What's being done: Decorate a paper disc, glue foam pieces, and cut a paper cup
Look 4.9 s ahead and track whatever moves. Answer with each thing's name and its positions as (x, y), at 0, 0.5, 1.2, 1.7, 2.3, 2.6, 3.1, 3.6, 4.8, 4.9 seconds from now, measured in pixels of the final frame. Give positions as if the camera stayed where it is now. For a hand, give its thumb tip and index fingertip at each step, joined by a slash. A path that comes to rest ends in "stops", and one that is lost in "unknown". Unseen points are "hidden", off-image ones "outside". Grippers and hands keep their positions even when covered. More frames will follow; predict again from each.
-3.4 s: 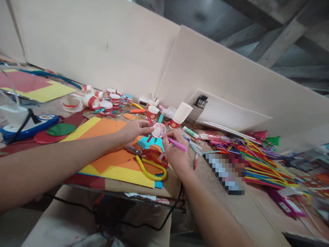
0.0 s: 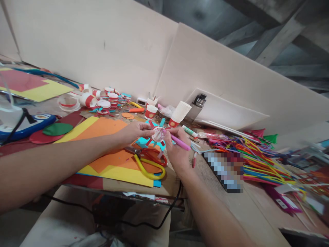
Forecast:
white paper disc with red and teal strips: (158, 134) (159, 133) (158, 123) (162, 126) (156, 123) (156, 124) (157, 126) stops
pink marker pen: (179, 142) (180, 142) (179, 132) (181, 134) (193, 138) (178, 143) (176, 142) stops
left hand: (158, 131)/(157, 135) (157, 129)/(157, 133) (154, 123)/(156, 120) (157, 127)/(160, 125) (152, 122)/(150, 125) (153, 121)/(150, 125) (154, 124)/(151, 127) (155, 125)/(152, 128) stops
right hand: (166, 132)/(166, 134) (168, 131)/(168, 133) (171, 126)/(173, 124) (167, 129)/(174, 124) (184, 125)/(181, 126) (167, 132)/(166, 132) (165, 132)/(165, 130) stops

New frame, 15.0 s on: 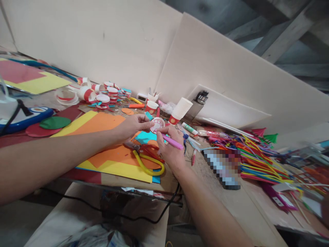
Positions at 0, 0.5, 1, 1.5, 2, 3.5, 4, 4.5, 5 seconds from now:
pink marker pen: (171, 141) (176, 140) (174, 140) (173, 141) (173, 141) (176, 133) (181, 132) (179, 133) (174, 134)
right hand: (158, 132)/(158, 135) (162, 131)/(161, 134) (161, 131)/(161, 134) (160, 131)/(159, 134) (160, 131)/(160, 133) (162, 128)/(163, 125) (171, 123)/(170, 124) (175, 123)/(172, 123) (166, 126)/(166, 126)

